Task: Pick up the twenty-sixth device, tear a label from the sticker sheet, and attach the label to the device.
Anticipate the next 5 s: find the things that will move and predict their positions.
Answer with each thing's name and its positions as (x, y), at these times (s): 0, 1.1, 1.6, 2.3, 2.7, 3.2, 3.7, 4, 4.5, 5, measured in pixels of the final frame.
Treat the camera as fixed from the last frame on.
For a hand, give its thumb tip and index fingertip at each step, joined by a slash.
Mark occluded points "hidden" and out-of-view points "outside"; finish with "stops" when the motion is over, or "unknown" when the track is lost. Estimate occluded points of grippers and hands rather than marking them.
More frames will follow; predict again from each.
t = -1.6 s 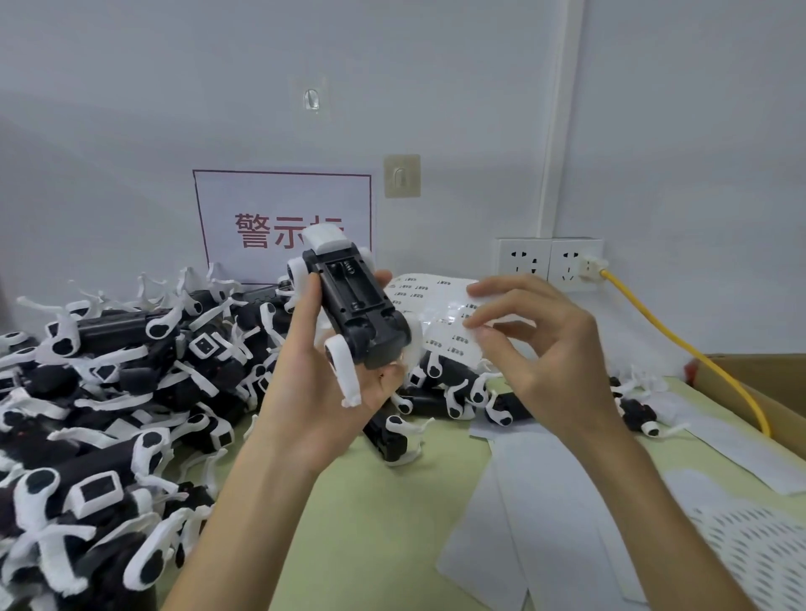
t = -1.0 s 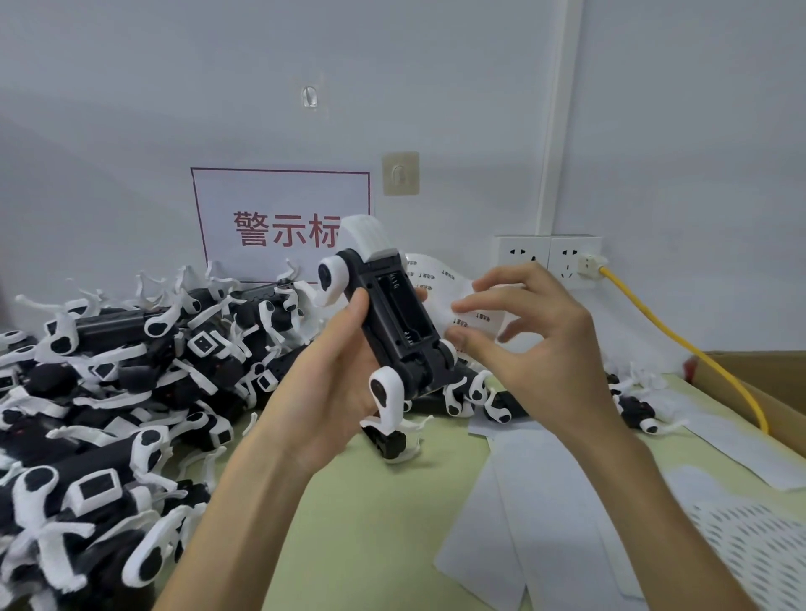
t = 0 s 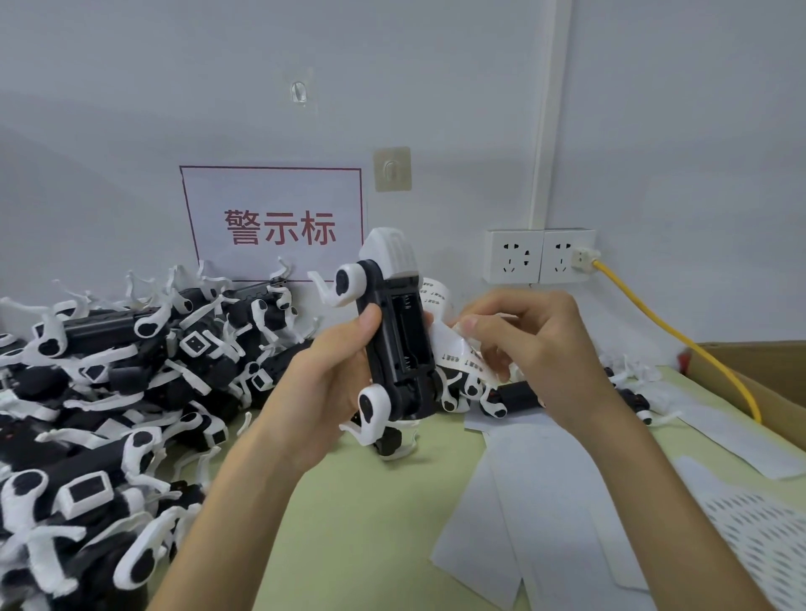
black and white robot dog toy: (397, 334) (333, 318) (349, 324) (388, 349) (392, 349) (403, 360) (401, 366) (388, 358) (372, 317) (358, 305)
white sticker sheet with small labels: (447, 338) (391, 418) (388, 423) (445, 345) (447, 349) (454, 384) (444, 386) (380, 489) stops
left hand: (382, 306)/(432, 314) (311, 284)/(358, 293) (334, 292)/(378, 306) (384, 307)/(423, 318) (384, 317)/(421, 322) (390, 331)/(412, 337) (403, 335)/(423, 349) (392, 331)/(402, 344) (357, 276)/(418, 304) (327, 264)/(397, 273)
right hand: (467, 324)/(463, 338) (471, 376)/(463, 371) (449, 428)/(445, 400) (469, 336)/(471, 301) (458, 333)/(460, 303) (451, 325)/(451, 315) (480, 302)/(487, 307) (471, 313)/(478, 317) (442, 337)/(449, 328) (447, 307)/(443, 304)

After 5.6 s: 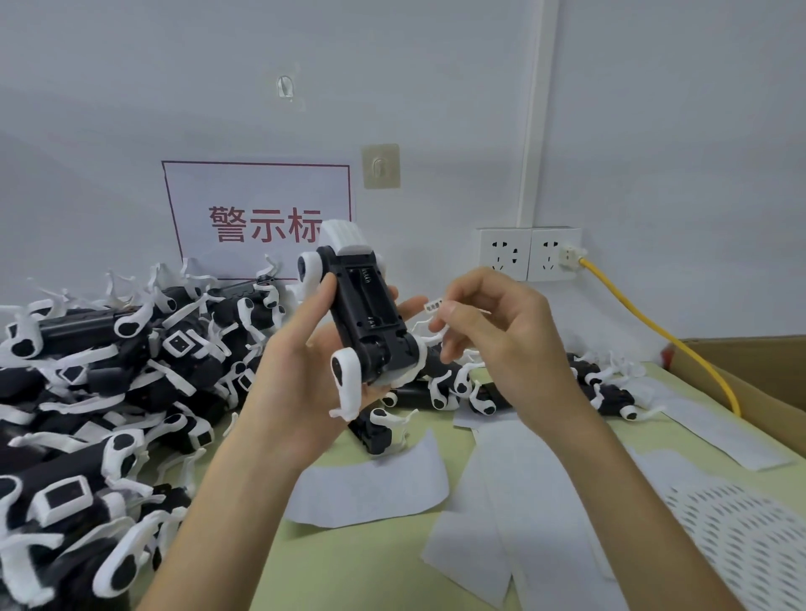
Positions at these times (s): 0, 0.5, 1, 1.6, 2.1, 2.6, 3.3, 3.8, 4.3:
black and white robot dog toy: (365, 309) (377, 311) (395, 324) (339, 287) (338, 284) (344, 285) (348, 288) (344, 292) (334, 300)
left hand: (336, 268)/(400, 285) (351, 271)/(407, 260) (390, 288)/(425, 290) (334, 280)/(355, 290) (331, 276)/(371, 288) (341, 276)/(380, 299) (379, 293)/(384, 311) (374, 298)/(373, 319) (360, 302)/(357, 315)
right hand: (445, 311)/(448, 319) (437, 294)/(437, 294) (433, 307)/(440, 315) (389, 337)/(355, 302) (383, 348)/(351, 305) (388, 347)/(355, 303) (394, 343)/(361, 302) (388, 348)/(355, 307) (386, 350)/(347, 314)

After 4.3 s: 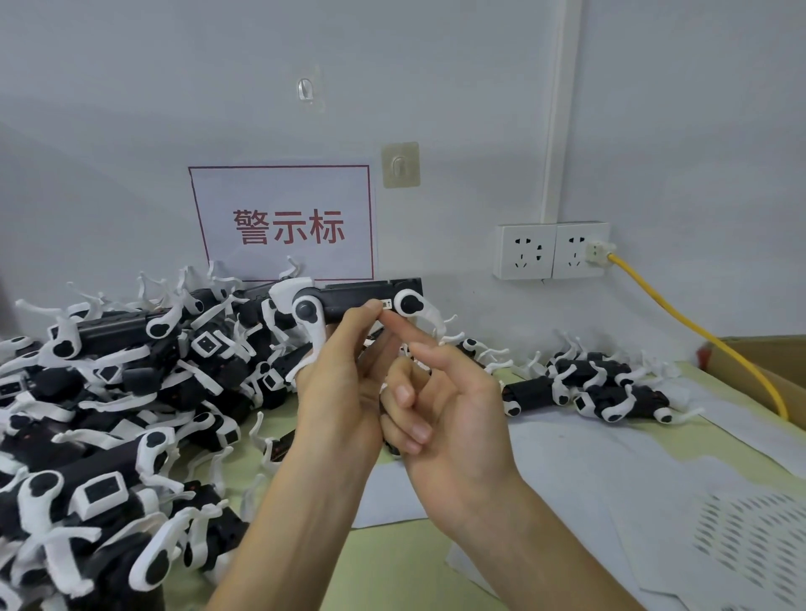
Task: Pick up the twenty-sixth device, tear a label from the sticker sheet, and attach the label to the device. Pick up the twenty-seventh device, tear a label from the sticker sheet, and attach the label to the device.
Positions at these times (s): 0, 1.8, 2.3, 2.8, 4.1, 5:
black and white robot dog toy: (356, 300) (428, 302) hidden hidden hidden hidden
black and white robot dog toy: (396, 439) (396, 439) (397, 418) (403, 396) (499, 250) (411, 264)
left hand: (383, 302)/(379, 314) (408, 331)/(439, 327) (418, 428)/(413, 384) (402, 393)/(408, 387) (402, 308)/(396, 290) (389, 271)/(427, 262)
right hand: (410, 350)/(369, 314) (470, 296)/(450, 310) unknown

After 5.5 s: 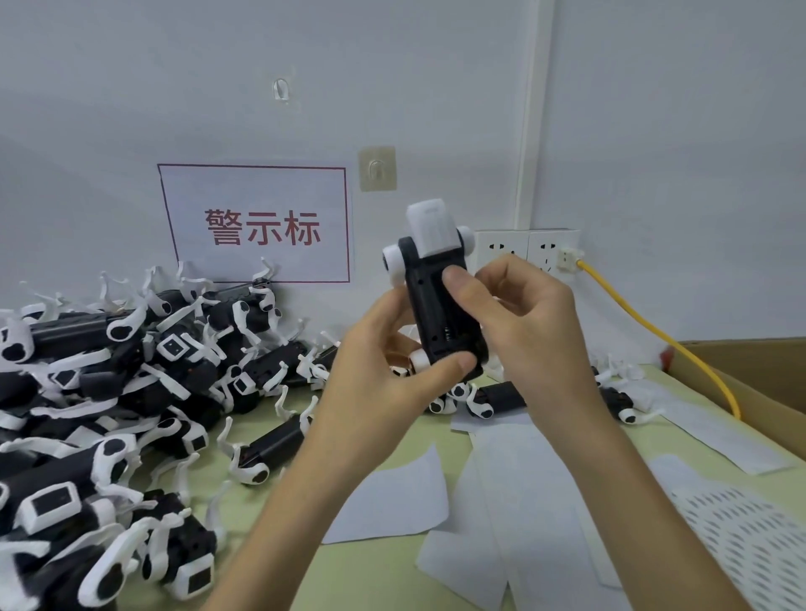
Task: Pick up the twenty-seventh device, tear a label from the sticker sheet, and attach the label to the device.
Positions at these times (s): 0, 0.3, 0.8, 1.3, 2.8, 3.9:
white sticker sheet with small labels: (384, 501) (384, 501) (384, 501) (384, 501) (402, 318) (447, 384)
black and white robot dog toy: (441, 296) (422, 301) (429, 335) (349, 348) (346, 321) (358, 330)
left hand: (469, 357)/(458, 289) (407, 305)/(436, 285) (410, 318)/(421, 356) (338, 309)/(362, 321) (327, 290)/(378, 288) (345, 288)/(406, 292)
right hand: (449, 268)/(475, 303) (429, 290)/(441, 270) (444, 285)/(451, 248) (402, 381)/(383, 367) (427, 315)/(420, 294) (417, 319)/(446, 336)

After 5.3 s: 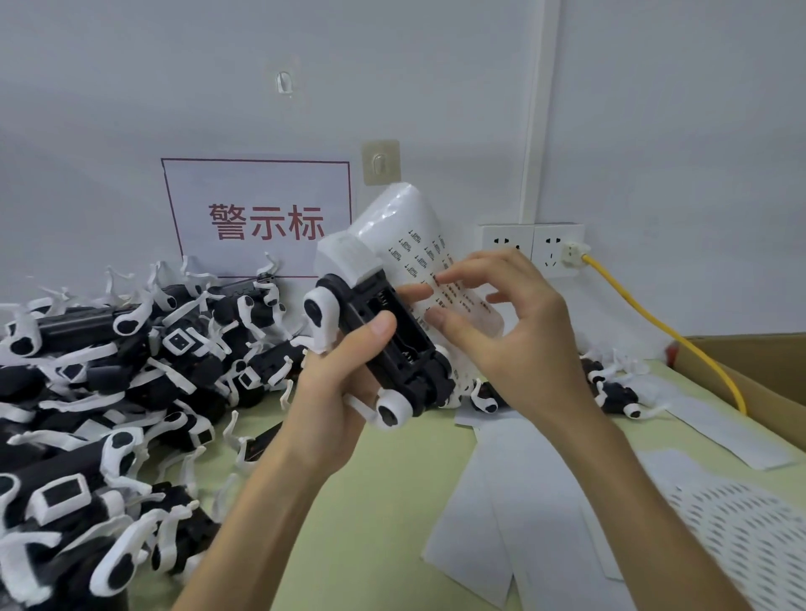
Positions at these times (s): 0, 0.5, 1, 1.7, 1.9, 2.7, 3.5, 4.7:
white sticker sheet with small labels: (426, 271) (433, 324) (426, 326) (479, 457) stops
black and white robot dog toy: (385, 334) (395, 345) (388, 347) (377, 329) (372, 324) (387, 333) (389, 333) (304, 275)
left hand: (386, 319)/(424, 295) (421, 347)/(437, 313) (415, 351)/(430, 321) (393, 302)/(420, 307) (377, 292)/(412, 299) (409, 333)/(424, 319) (418, 333)/(433, 311) (328, 279)/(347, 317)
right hand: (426, 311)/(437, 283) (434, 313)/(443, 311) (449, 309)/(444, 314) (458, 294)/(463, 297) (445, 299)/(453, 290) (443, 305)/(450, 296) (445, 309)/(456, 308) (364, 345)/(330, 291)

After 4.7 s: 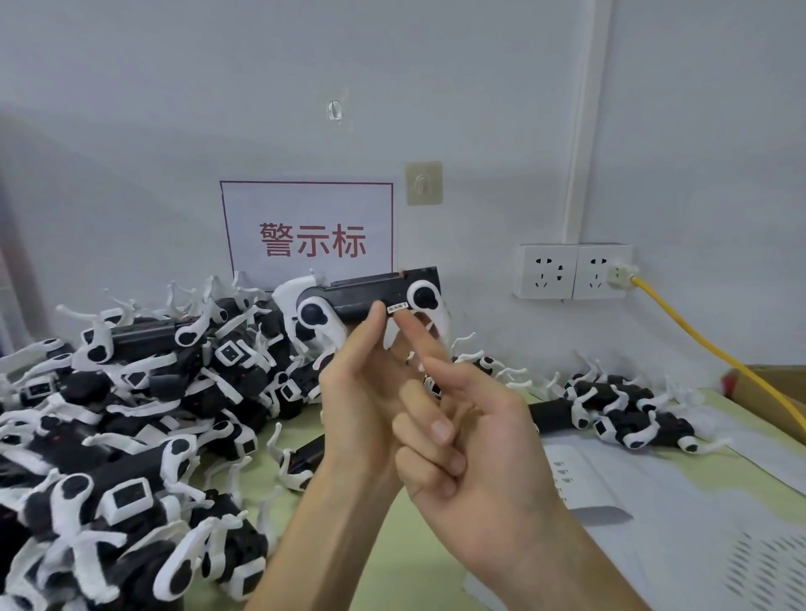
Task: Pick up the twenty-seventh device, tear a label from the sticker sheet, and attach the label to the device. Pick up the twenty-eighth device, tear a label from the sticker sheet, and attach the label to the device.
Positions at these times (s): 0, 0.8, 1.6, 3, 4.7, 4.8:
black and white robot dog toy: (365, 297) (371, 302) (368, 311) (366, 320) hidden hidden
black and white robot dog toy: (306, 457) (306, 457) (306, 457) (306, 457) (328, 444) (325, 441)
left hand: (386, 301)/(406, 340) (402, 301)/(407, 353) (400, 319)/(416, 353) (393, 315)/(410, 344) (341, 451)/(336, 414) (341, 452)/(336, 417)
right hand: (423, 368)/(388, 312) (426, 369)/(392, 314) (430, 370)/(390, 328) (440, 371)/(392, 335) unknown

